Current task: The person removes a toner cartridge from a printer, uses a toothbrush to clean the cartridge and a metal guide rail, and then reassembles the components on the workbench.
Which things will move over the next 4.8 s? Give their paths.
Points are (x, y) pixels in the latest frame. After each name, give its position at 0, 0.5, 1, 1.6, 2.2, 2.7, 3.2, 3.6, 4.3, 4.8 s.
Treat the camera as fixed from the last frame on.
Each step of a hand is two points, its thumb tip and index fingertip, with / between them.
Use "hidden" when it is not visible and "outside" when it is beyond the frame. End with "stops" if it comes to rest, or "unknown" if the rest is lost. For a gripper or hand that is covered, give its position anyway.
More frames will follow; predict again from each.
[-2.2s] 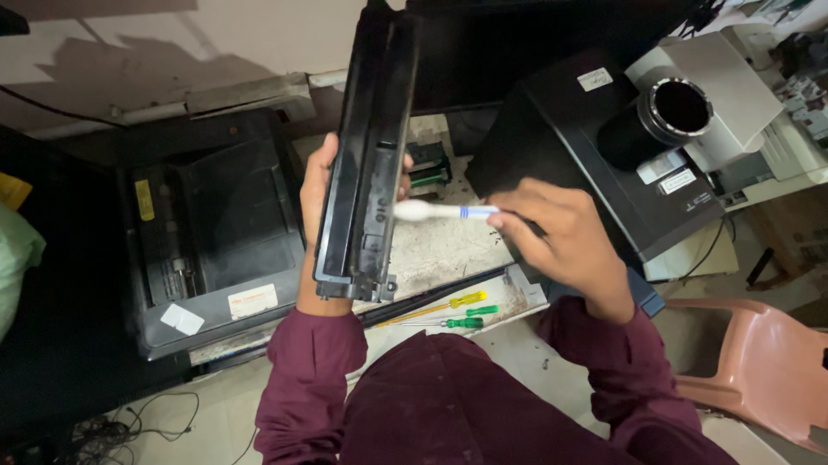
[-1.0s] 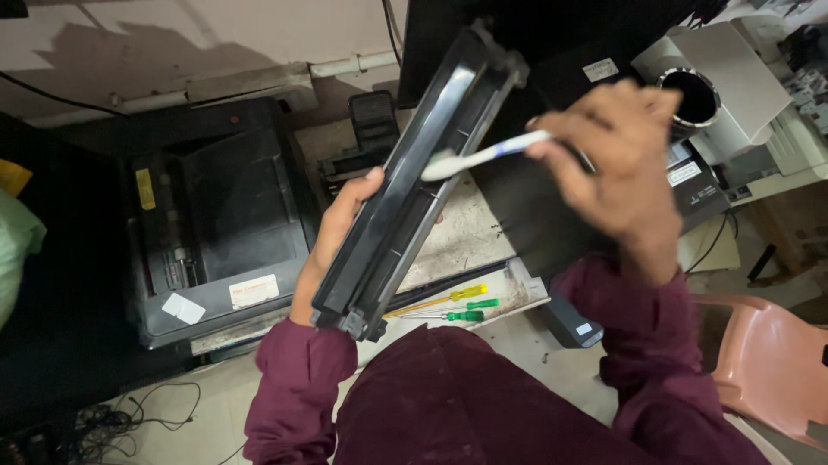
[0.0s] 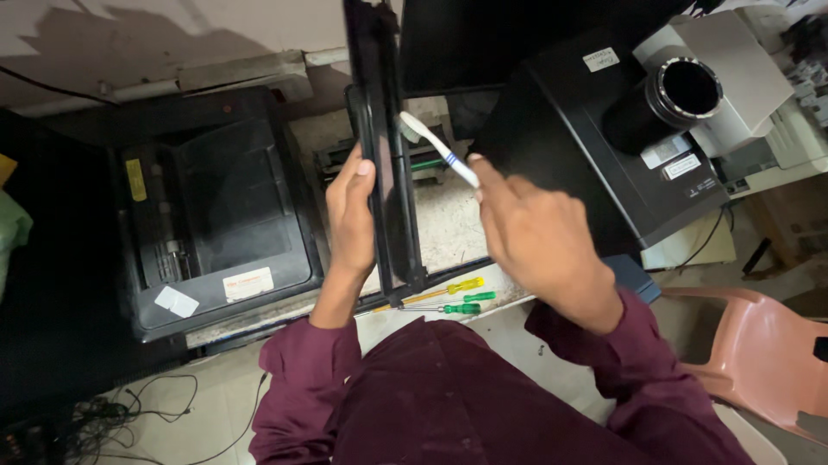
black toner cartridge: (386, 152) (385, 154) (374, 197) (374, 205) (370, 208) (353, 208) (338, 202) (327, 205) (343, 188) (344, 178)
white and blue toothbrush: (450, 158) (406, 136) (392, 137) (391, 184) (388, 196) (387, 231) (448, 226) (511, 285) (398, 249) (397, 243)
left hand: (367, 162)/(379, 127) (369, 180)/(388, 141) (350, 219)/(374, 181) (351, 217)/(379, 206) (353, 220)/(372, 198) (343, 209)/(357, 184) (318, 206)/(338, 184) (307, 209)/(335, 194) (329, 201)/(351, 175) (331, 198)/(349, 167)
right hand: (481, 200)/(478, 158) (415, 195)/(417, 138) (405, 194)/(406, 138) (403, 235)/(404, 188) (404, 237)/(398, 196) (405, 262)/(394, 222) (461, 245)/(440, 228) (496, 296)/(498, 298) (407, 263)/(403, 249) (409, 265)/(410, 258)

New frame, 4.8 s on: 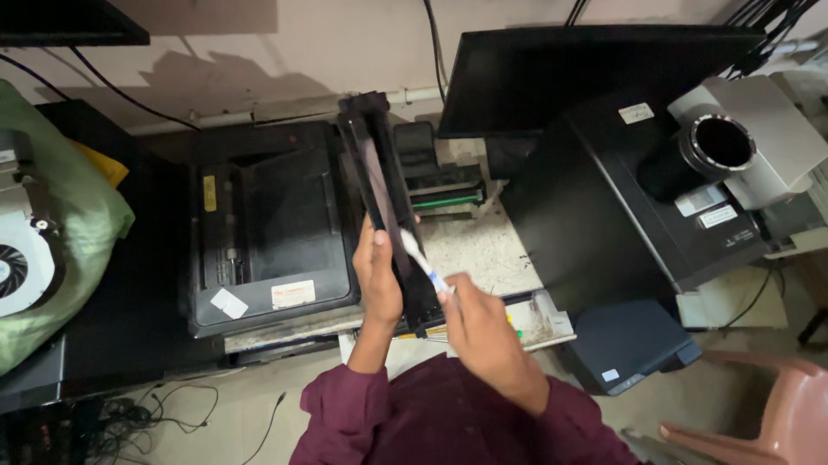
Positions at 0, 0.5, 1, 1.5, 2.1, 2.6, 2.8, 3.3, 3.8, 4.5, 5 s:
black toner cartridge: (391, 213) (392, 208) (379, 200) (382, 196) (371, 195) (391, 211) (368, 193) (418, 216) (363, 206) (417, 238) (436, 264)
white and blue toothbrush: (433, 275) (436, 264) (440, 297) (445, 316) (443, 312) (441, 279) (445, 311) (453, 287) (499, 311) (497, 292) (516, 233)
left hand: (378, 230)/(395, 204) (386, 229)/(393, 198) (381, 215)/(368, 183) (377, 217)/(368, 184) (377, 218)/(359, 185) (387, 228)/(378, 196) (369, 220)/(357, 187) (405, 228)/(409, 198) (342, 215)/(367, 200) (414, 244)/(416, 215) (446, 271)/(443, 230)
right hand: (443, 297)/(444, 291) (448, 284)/(450, 276) (449, 309)/(450, 305) (454, 328)/(455, 327) (447, 326)/(452, 312) (447, 295)/(450, 279) (451, 325)/(450, 312) (464, 300)/(466, 293) (507, 311)/(497, 314) (506, 301)/(502, 295) (521, 251)/(520, 239)

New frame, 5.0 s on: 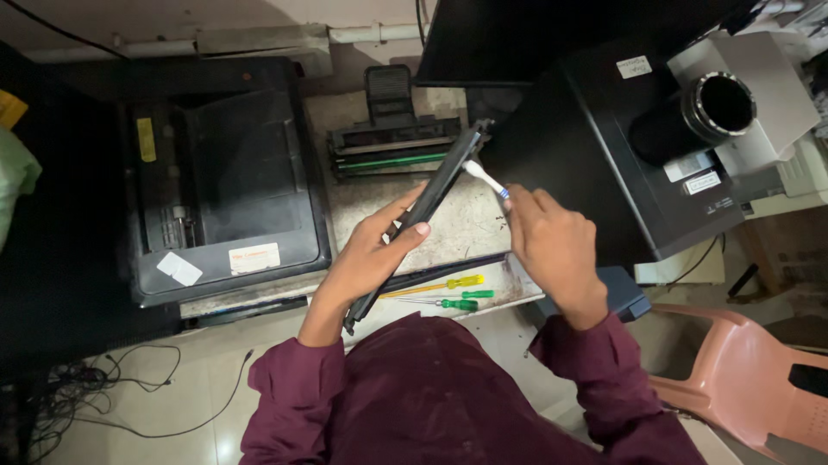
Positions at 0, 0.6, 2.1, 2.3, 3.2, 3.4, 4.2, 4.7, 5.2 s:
black toner cartridge: (417, 222) (423, 222) (368, 163) (361, 165) (418, 230) (416, 234) (388, 204) (409, 257) (415, 240)
white and blue toothbrush: (502, 192) (485, 227) (487, 270) (488, 306) (551, 137) (528, 153) (460, 216) (464, 299) (482, 316)
left hand: (428, 230)/(424, 185) (432, 226)/(430, 182) (350, 185)/(363, 151) (332, 182)/(377, 170) (374, 267)/(416, 231) (376, 270)/(408, 236) (353, 228)/(395, 211) (410, 272)/(404, 248) (419, 243)/(421, 223)
right hand: (507, 212)/(506, 198) (501, 226)/(496, 216) (488, 272)/(492, 279) (500, 308)/(502, 309) (547, 132)/(548, 134) (531, 154)/(535, 154) (454, 223)/(457, 214) (461, 302)/(461, 301) (476, 316)/(474, 316)

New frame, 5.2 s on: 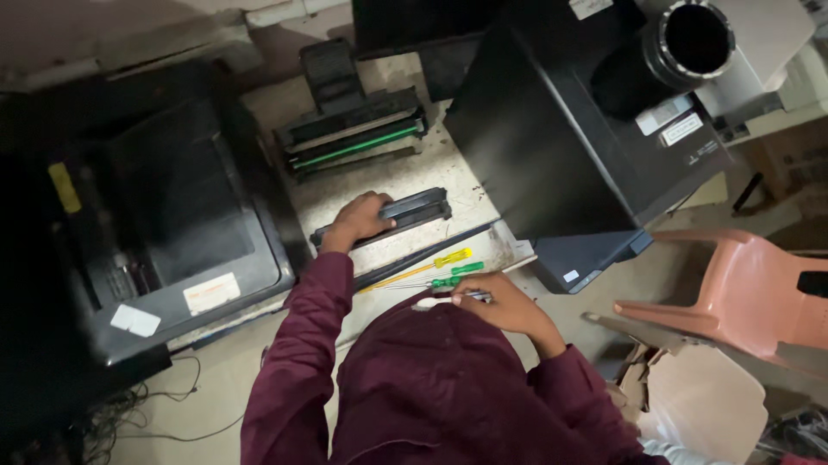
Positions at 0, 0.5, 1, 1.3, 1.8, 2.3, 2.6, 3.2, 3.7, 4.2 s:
white and blue toothbrush: (463, 298) (476, 288) (474, 277) (472, 277) (473, 270) (423, 188) (360, 149) (375, 191) (371, 185) (410, 204)
long metal guide rail: (357, 164) (366, 162) (367, 120) (355, 137) (341, 186) (299, 220) (261, 245) (220, 237) (231, 210) (224, 201)
left hand: (392, 222)/(391, 199) (377, 175)/(378, 161) (355, 156)/(352, 147) (345, 162)/(342, 155) (338, 203)/(332, 198) (335, 211)/(325, 204) (330, 211)/(320, 205) (297, 197)/(283, 191) (277, 182)/(266, 179) (263, 184)/(252, 184)
right hand: (457, 300)/(455, 299) (473, 290)/(471, 287) (477, 280)/(473, 277) (474, 280)/(472, 277) (475, 273)/(470, 272) (426, 199)/(427, 186) (353, 160)/(358, 150) (366, 201)/(370, 194) (368, 191)/(368, 184) (407, 209)/(407, 202)

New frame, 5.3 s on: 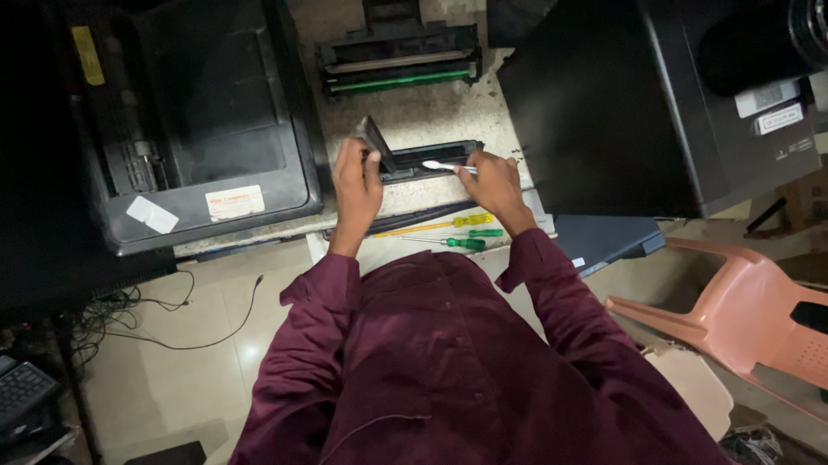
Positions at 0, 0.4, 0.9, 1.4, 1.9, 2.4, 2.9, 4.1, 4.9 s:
white and blue toothbrush: (462, 169) (432, 97) (423, 102) (432, 112) (469, 134) (472, 111) (461, 131) (498, 210) (509, 138)
long metal guide rail: (378, 142) (379, 142) (373, 133) (371, 125) (327, 113) (416, 201) (426, 217) (394, 186) (399, 135)
left hand: (376, 151)/(369, 153) (380, 150)/(374, 151) (373, 138)/(369, 138) (373, 135)/(372, 128) (336, 125)/(330, 118) (418, 222)/(418, 229) (428, 235)/(427, 240) (399, 207)/(400, 220) (386, 160)/(377, 156)
right hand: (455, 168)/(469, 170) (429, 104)/(432, 98) (423, 110)/(427, 100) (433, 123)/(432, 112) (464, 142)/(464, 136) (473, 113)/(476, 113) (464, 124)/(463, 123) (495, 208)/(485, 209) (505, 153)/(510, 132)

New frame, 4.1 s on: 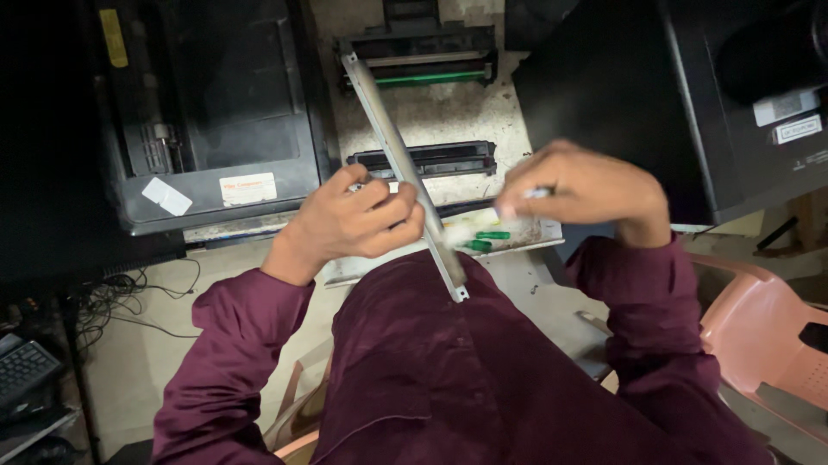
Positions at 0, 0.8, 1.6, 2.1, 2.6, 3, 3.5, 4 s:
white and blue toothbrush: (507, 207) (524, 133) (464, 157) (468, 186) (501, 47) (504, 63) (481, 107) (456, 177)
long metal guide rail: (405, 177) (413, 126) (385, 89) (372, 75) (410, 112) (405, 115) (403, 107) (389, 88)
left hand: (409, 199)/(410, 211) (399, 151)/(390, 146) (388, 118)/(376, 118) (371, 98)/(359, 94) (400, 138)/(393, 127) (397, 136)/(390, 125) (397, 132)/(391, 123) (388, 101)/(379, 94)
right hand: (504, 205)/(494, 206) (519, 148)/(526, 127) (472, 166)/(472, 148) (472, 184)/(466, 180) (502, 70)/(511, 66) (513, 80)/(519, 75) (489, 117)/(493, 108) (463, 182)/(469, 172)

